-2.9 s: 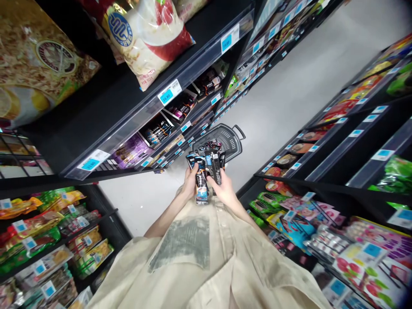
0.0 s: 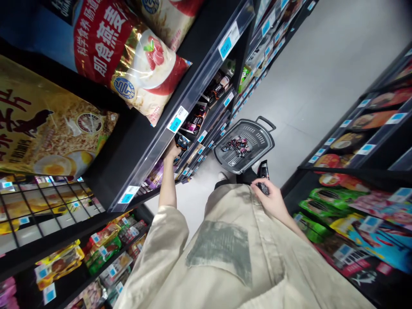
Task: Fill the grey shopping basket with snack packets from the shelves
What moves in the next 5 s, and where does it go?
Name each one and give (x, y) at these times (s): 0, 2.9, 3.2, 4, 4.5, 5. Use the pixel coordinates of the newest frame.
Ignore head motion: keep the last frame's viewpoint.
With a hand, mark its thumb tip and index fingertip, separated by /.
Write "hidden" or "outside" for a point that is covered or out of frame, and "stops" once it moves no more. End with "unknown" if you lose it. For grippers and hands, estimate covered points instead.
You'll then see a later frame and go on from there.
black and brown snack packets: (263, 175) (265, 164) (222, 131) hidden hidden hidden
left hand: (182, 145)/(175, 132) (259, 174)/(262, 154) (222, 139)/(216, 122) (211, 98)/(212, 100) (219, 109)/(216, 105) unknown
right hand: (251, 185)/(252, 184) (262, 161)/(256, 167) (266, 165)/(262, 160) (299, 157)/(293, 158) (289, 168)/(284, 169) (275, 183)/(271, 180)

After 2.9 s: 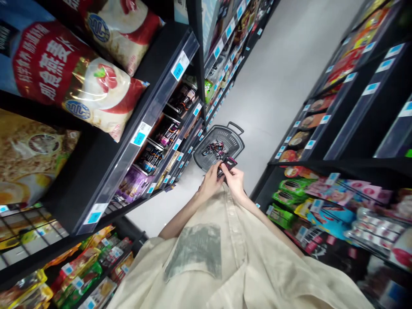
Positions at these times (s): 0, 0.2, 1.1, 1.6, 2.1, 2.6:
black and brown snack packets: (226, 167) (189, 140) hidden hidden hidden hidden
left hand: (223, 176)/(223, 159) (190, 148)/(183, 133) (179, 110)/(181, 112) (187, 120)/(185, 116) unknown
right hand: (222, 165)/(221, 170) (227, 168)/(226, 164) (253, 159)/(250, 159) (248, 168)/(245, 169) (242, 182)/(240, 180) (242, 163)/(241, 162)

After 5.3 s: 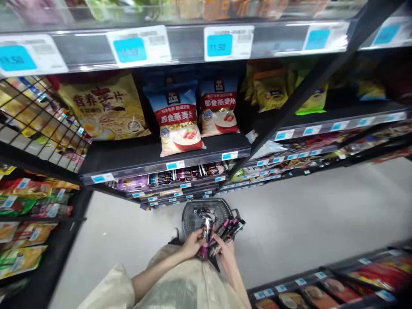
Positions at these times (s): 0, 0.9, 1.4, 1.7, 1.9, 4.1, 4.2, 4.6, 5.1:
black and pink snack packets: (206, 235) (184, 227) hidden hidden hidden hidden hidden hidden hidden
bunch of black and pink snack sticks: (228, 231) (207, 231) (238, 256) (245, 255) (245, 251) (244, 243) (249, 247) (243, 239) (236, 232)
left hand: (208, 242)/(209, 239) (187, 223)/(187, 221) unknown
right hand: (213, 235)/(215, 230) (194, 232)/(201, 230) (221, 249)/(224, 253) (230, 247)/(232, 253) (229, 242)/(232, 248) (232, 235)/(231, 240) (234, 235)/(234, 242) (240, 232)/(234, 231) (230, 229)/(230, 228)

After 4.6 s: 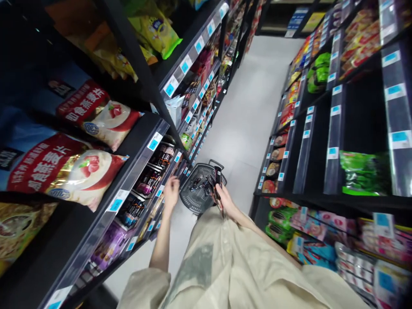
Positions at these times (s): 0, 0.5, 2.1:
left hand: (177, 182)/(177, 177) (204, 197)/(200, 192) (146, 180)/(146, 173)
right hand: (212, 186)/(211, 187) (206, 192)/(207, 189) (213, 192)/(217, 193)

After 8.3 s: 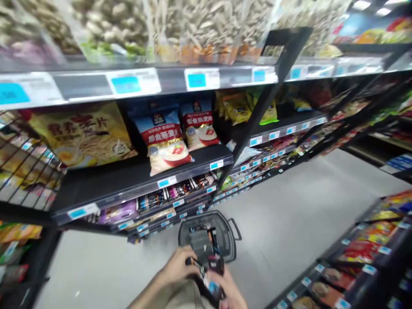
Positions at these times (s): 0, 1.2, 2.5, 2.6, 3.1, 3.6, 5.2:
bunch of assorted dark snack sticks: (210, 275) (193, 244) (224, 281) (220, 274) (206, 271) (206, 259) (245, 280)
left hand: (202, 272)/(201, 262) (160, 228)/(157, 232) (160, 195)/(162, 189) (158, 199)/(161, 191) (193, 265)/(197, 260) (191, 271)/(188, 265) (186, 184)/(188, 181)
right hand: (207, 268)/(210, 264) (180, 238)/(190, 240) (210, 264)/(212, 274) (209, 262)/(210, 271) (204, 258)/(201, 262) (198, 250)/(203, 249) (259, 274)/(235, 264)

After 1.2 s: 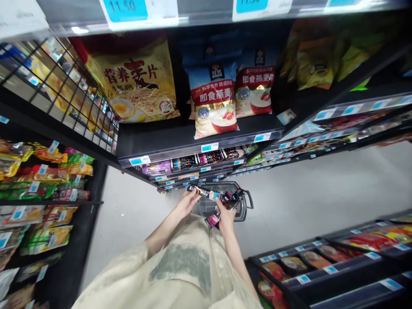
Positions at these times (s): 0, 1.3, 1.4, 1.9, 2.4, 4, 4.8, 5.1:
bunch of assorted dark snack sticks: (227, 204) (253, 235) (251, 229) (237, 225) (237, 217) (276, 238) (257, 226) (252, 226)
left hand: (197, 187)/(194, 190) (193, 160)/(195, 155) (191, 163)/(193, 157) (225, 219)/(228, 216) (224, 222)/(219, 218) (219, 154)/(221, 152) (213, 195)/(216, 191) (183, 159)/(184, 154)
right hand: (216, 197)/(222, 201) (242, 221)/(241, 228) (244, 220)/(241, 226) (239, 216)/(232, 218) (231, 209)/(232, 210) (292, 237)/(267, 226) (257, 222)/(240, 218) (251, 222)/(236, 220)

